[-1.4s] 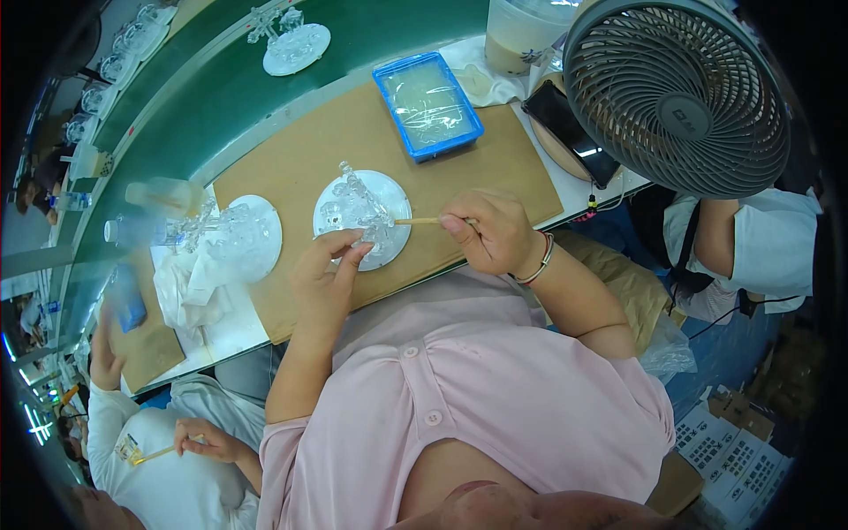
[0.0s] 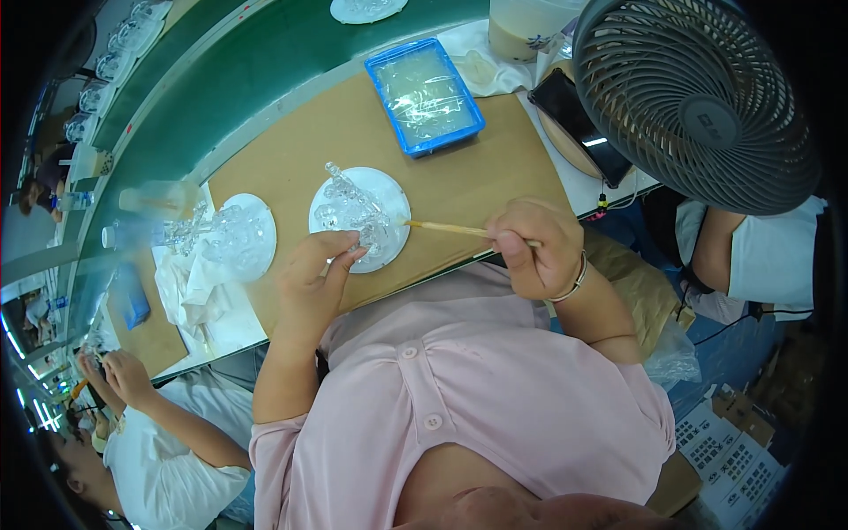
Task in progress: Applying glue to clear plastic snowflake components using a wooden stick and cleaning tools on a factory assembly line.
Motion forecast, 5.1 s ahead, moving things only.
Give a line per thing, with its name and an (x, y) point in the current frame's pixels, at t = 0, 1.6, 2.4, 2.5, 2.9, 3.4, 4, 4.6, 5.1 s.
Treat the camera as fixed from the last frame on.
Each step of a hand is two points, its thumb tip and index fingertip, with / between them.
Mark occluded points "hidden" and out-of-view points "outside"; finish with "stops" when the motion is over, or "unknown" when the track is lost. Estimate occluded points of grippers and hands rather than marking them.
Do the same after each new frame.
clear snowflake ornament on white round base: (358, 216) (313, 151) (247, 30) stops
clear snowflake ornament on white round base: (235, 236) (235, 236) (235, 236) (235, 236) (256, 220) (346, 216) (359, 208) (382, 210) (380, 211)
wooden glue brush: (466, 231) (502, 247) (487, 226) (485, 232) (504, 194) (463, 124) (449, 122) (483, 114) (500, 134)
left hand: (355, 250)/(350, 237) (275, 142)/(282, 128) (163, 175)/(158, 174) (165, 211)/(155, 204) (211, 215)/(196, 208) (304, 216)/(289, 197) (306, 213)/(300, 198) (329, 223)/(318, 205) (323, 223)/(319, 205)
right hand: (490, 229)/(491, 229) (574, 261)/(563, 252) (567, 267)/(558, 237) (570, 269)/(558, 240) (580, 255)/(572, 230) (491, 113)/(494, 111) (480, 118)/(483, 112) (500, 102)/(514, 104) (538, 139)/(541, 131)

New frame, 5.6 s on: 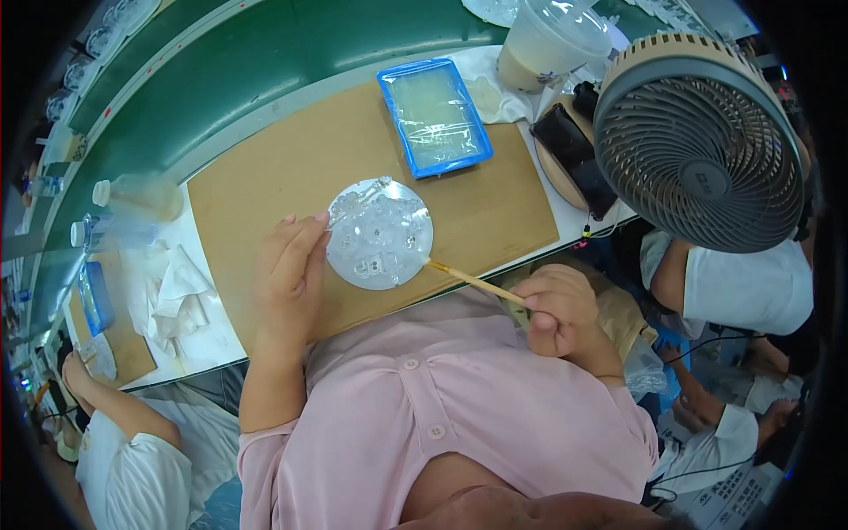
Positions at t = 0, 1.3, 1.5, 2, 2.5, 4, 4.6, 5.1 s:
wooden glue brush: (478, 284) (429, 244) (429, 245) (397, 252) (359, 251) (452, 203) (470, 227) (466, 256)
right hand: (532, 315)/(533, 296) (456, 242)/(457, 237) (453, 237)/(456, 232) (414, 252)/(423, 249) (366, 284)/(370, 280) (465, 179)/(474, 182) (490, 229)/(497, 232) (484, 277)/(494, 274)

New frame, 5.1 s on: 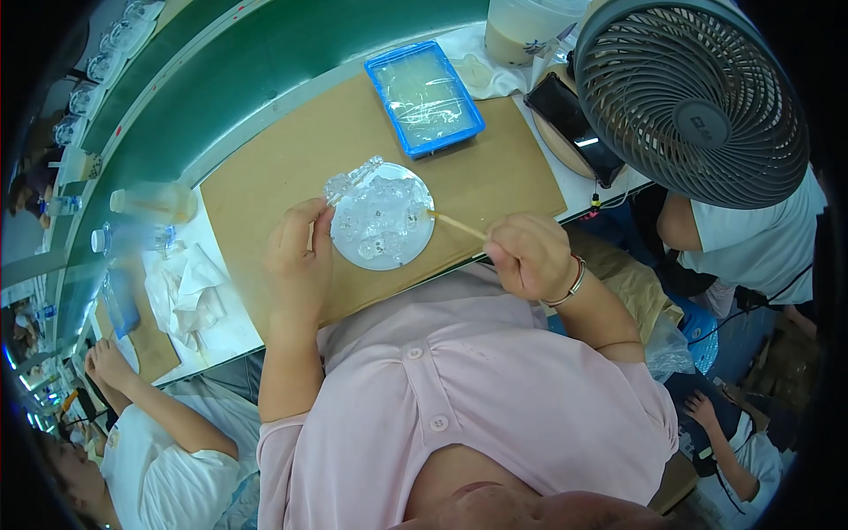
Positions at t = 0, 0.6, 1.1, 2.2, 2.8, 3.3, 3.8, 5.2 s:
clear snowflake ornament on white round base: (379, 213) (373, 211) (346, 215) (346, 220) (351, 227) (352, 230) (351, 229) (359, 235)
wooden glue brush: (464, 228) (461, 251) (487, 129) (441, 217) (440, 242) (444, 213) (426, 268) (425, 284)
left hand: (327, 213)/(323, 207) (318, 215)/(308, 206) (297, 240)/(278, 221) (309, 257)/(296, 188) (330, 267)/(300, 200) (348, 266)/(305, 210) (364, 261)/(306, 216) (337, 255)/(322, 242)
right hand: (483, 248)/(494, 244) (496, 269)/(501, 262) (511, 123)/(518, 126) (457, 216)/(470, 218) (453, 248)/(469, 247) (468, 211)/(474, 213) (455, 279)/(459, 276) (452, 296)/(459, 293)

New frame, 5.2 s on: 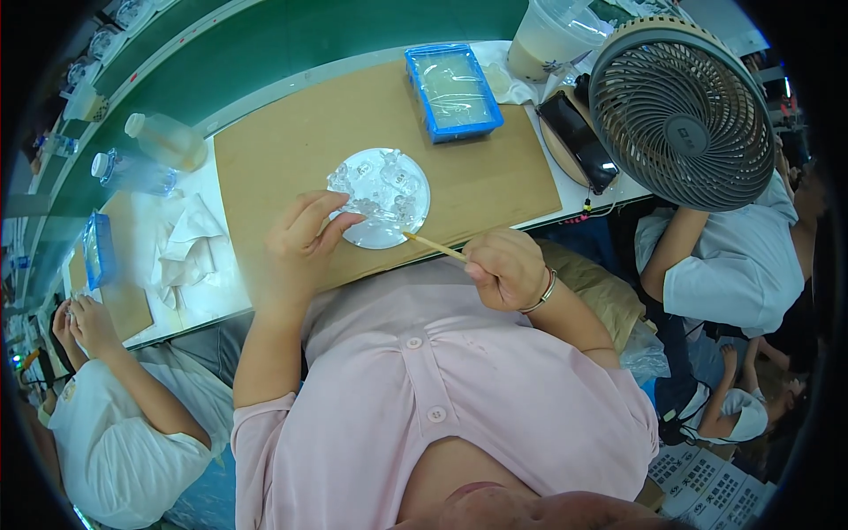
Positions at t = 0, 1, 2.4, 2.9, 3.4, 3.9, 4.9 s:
wooden glue brush: (440, 248) (449, 243) (466, 191) (469, 193) (470, 224) (475, 214) (436, 252)
left hand: (353, 215)/(342, 197) (387, 225)/(376, 217) (370, 215)/(364, 205) (388, 220)/(379, 213) (392, 225)/(383, 217) stops
right hand: (464, 262)/(471, 259) (485, 246)/(489, 248) (495, 184)/(496, 189) (500, 191)/(505, 200) (501, 224)/(502, 227) (507, 207)/(509, 214) (469, 257)/(473, 259)

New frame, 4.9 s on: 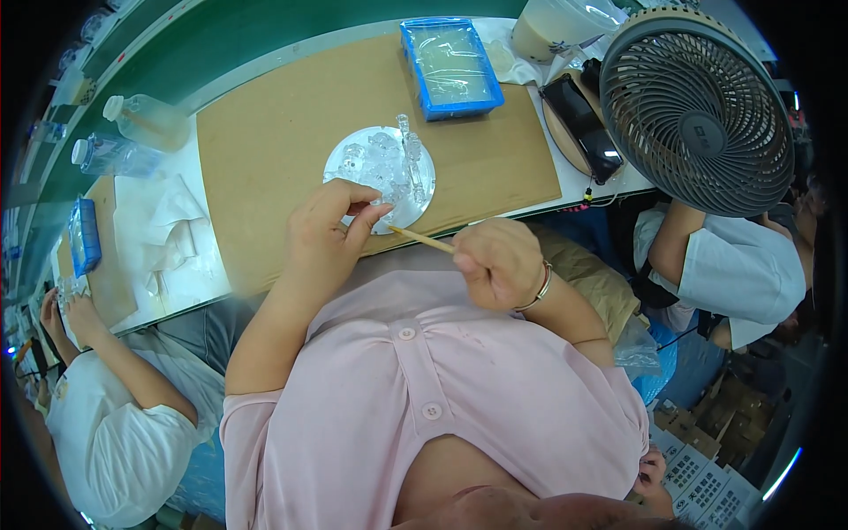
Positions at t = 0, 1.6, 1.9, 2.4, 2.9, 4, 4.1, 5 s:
clear snowflake ornament on white round base: (380, 176) outside stops
wooden glue brush: (427, 240) (464, 149) (449, 146) (508, 136) (513, 103) (530, 124) stops
small bottle of yellowish liquid: (148, 122) (148, 122) (148, 122) (148, 122) (148, 122) (234, 165) (255, 181) (330, 221)
left hand: (385, 206)/(373, 198) (340, 110)/(317, 69) (364, 205)/(342, 161) (348, 200)/(335, 163) (321, 202)/(308, 166) (264, 163)/(204, 126) (290, 184)/(231, 140) (339, 220)/(310, 160)
right hand: (463, 247)/(467, 249) (461, 215)/(455, 204) (457, 212)/(450, 201) (534, 206)/(527, 194) (571, 102)/(549, 115) (353, 220)/(319, 217) (313, 220)/(274, 215) (371, 247)/(355, 247)

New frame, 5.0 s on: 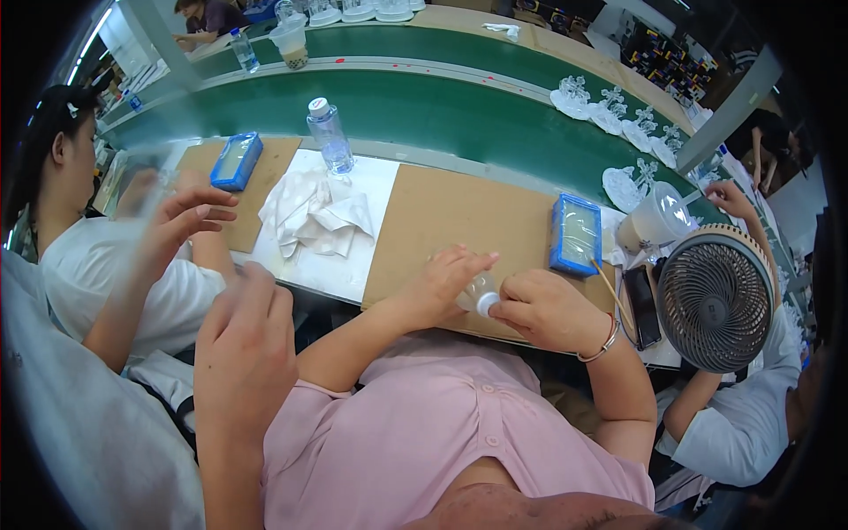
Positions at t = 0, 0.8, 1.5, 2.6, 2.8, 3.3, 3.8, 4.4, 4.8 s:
small bottle of yellowish liquid: (477, 294) (484, 302) (479, 276) (369, 149) stops
wooden brush with gold ferrule: hidden hidden (512, 274) (389, 91) (409, 94) (354, 214) (345, 234) (347, 248) (353, 255)
crumpled white cloth: (315, 212) (315, 212) (315, 212) (315, 212) (315, 212) (320, 206) (349, 204) (340, 208) (340, 210)
left hand: (474, 299)/(491, 251) (471, 322)/(514, 274) (480, 303)/(499, 232) (332, 199)/(307, 185) (309, 219)/(288, 211) (318, 226)/(312, 219) (326, 212)/(333, 205) stops
right hand: (507, 317)/(500, 312) (508, 340)/(511, 333) (529, 277)/(530, 270) (416, 62)/(421, 71) (456, 63)/(456, 70) (400, 221)/(399, 224) (372, 259)/(373, 256) (357, 261)/(362, 265) (363, 265)/(364, 275)

